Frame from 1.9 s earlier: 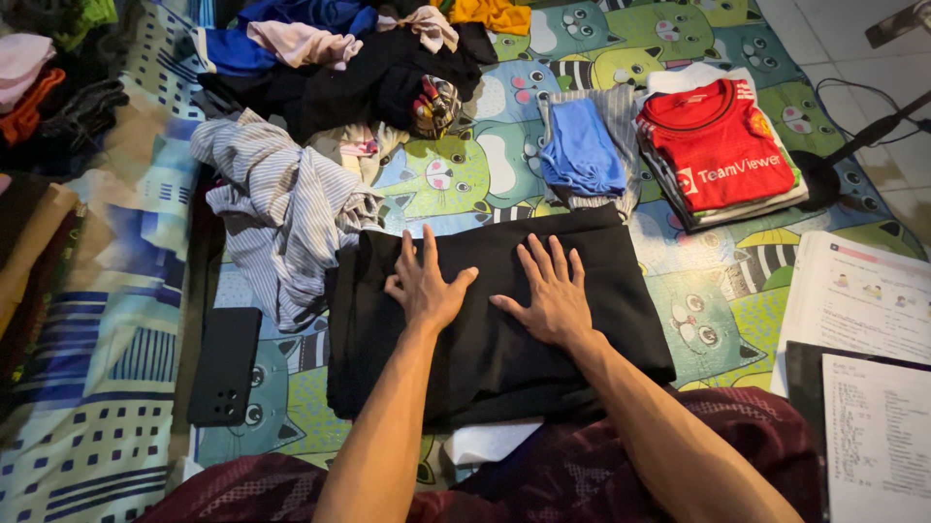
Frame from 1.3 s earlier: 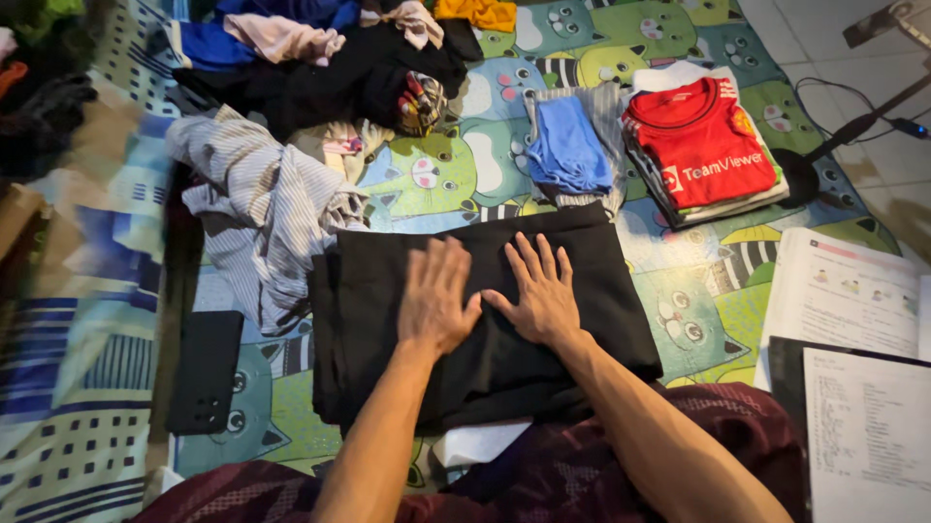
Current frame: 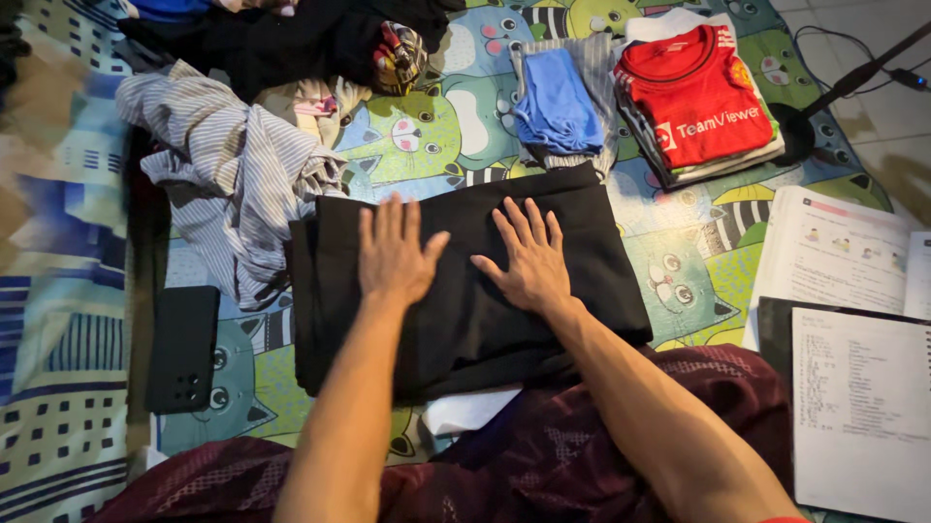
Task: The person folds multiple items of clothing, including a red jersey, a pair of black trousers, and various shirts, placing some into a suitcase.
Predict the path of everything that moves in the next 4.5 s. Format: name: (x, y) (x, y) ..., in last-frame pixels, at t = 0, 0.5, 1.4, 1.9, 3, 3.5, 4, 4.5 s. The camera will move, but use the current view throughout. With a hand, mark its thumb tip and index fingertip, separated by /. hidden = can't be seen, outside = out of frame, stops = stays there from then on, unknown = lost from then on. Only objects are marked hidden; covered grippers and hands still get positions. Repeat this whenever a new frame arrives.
left hand: (443, 234)/(409, 197) (497, 255)/(489, 219) (422, 258)/(390, 218) (421, 259)/(389, 218) (414, 359)/(353, 268) stops
right hand: (475, 260)/(498, 210) (491, 260)/(503, 211) (466, 246)/(484, 203) (466, 241)/(478, 200) (530, 278)/(561, 235) (394, 329)/(408, 279) (543, 275)/(584, 231) (403, 323)/(421, 274)

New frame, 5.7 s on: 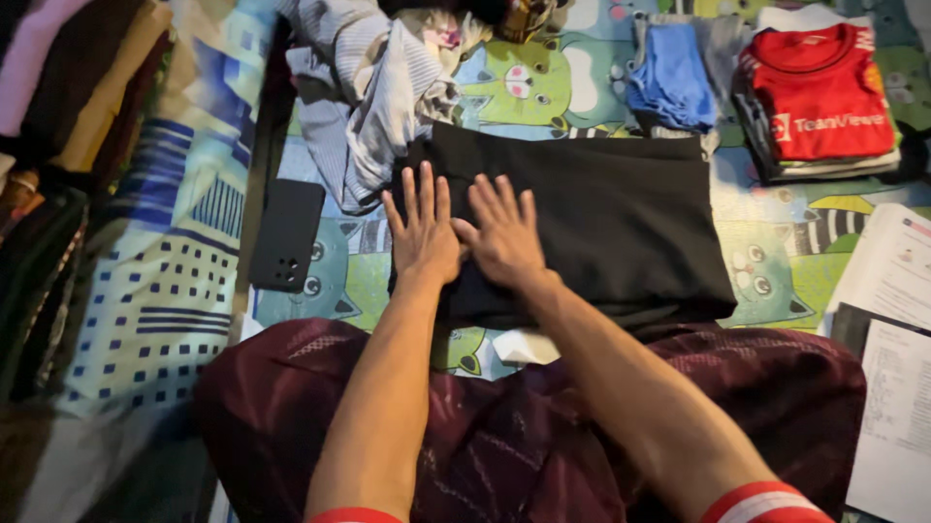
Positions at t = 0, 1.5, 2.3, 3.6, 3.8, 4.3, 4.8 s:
black folded trousers: (560, 231) (560, 231) (560, 231) (560, 231) (564, 260) (540, 267) (517, 265)
left hand: (467, 236)/(437, 177) (491, 243)/(439, 174) (490, 244)/(438, 174) (477, 258)/(439, 187) (455, 248)/(405, 196) (431, 257)/(399, 238) (446, 247)/(408, 240)
right hand: (460, 229)/(477, 191) (617, 176)/(655, 171) (675, 181)/(678, 188) (657, 249)/(707, 217) (681, 269)/(729, 257) (649, 228)/(685, 188) (462, 286)/(471, 240)

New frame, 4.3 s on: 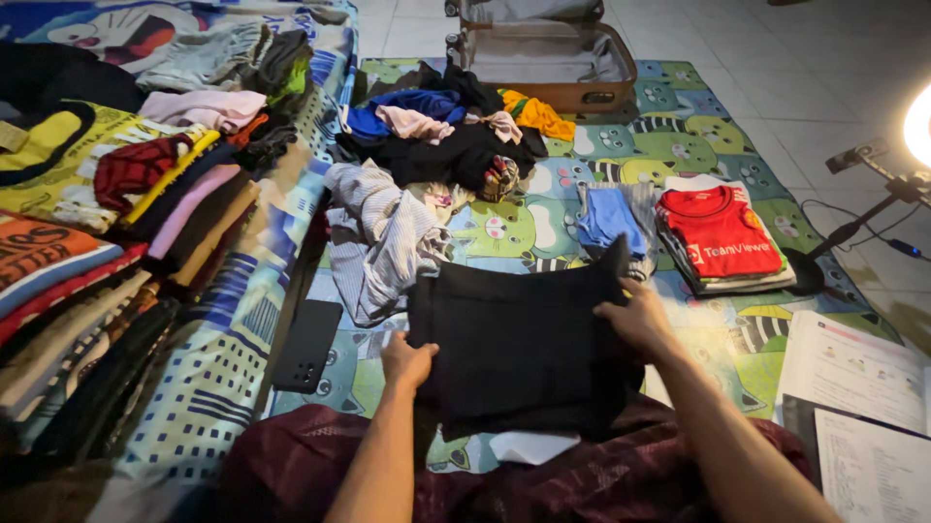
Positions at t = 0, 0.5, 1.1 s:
black folded trousers: (521, 346) (504, 344) (496, 343)
left hand: (434, 347)/(408, 334) (446, 337)/(415, 335) (443, 330)/(431, 333)
right hand: (598, 308)/(620, 278) (458, 357)/(464, 322) (533, 350)/(567, 322)

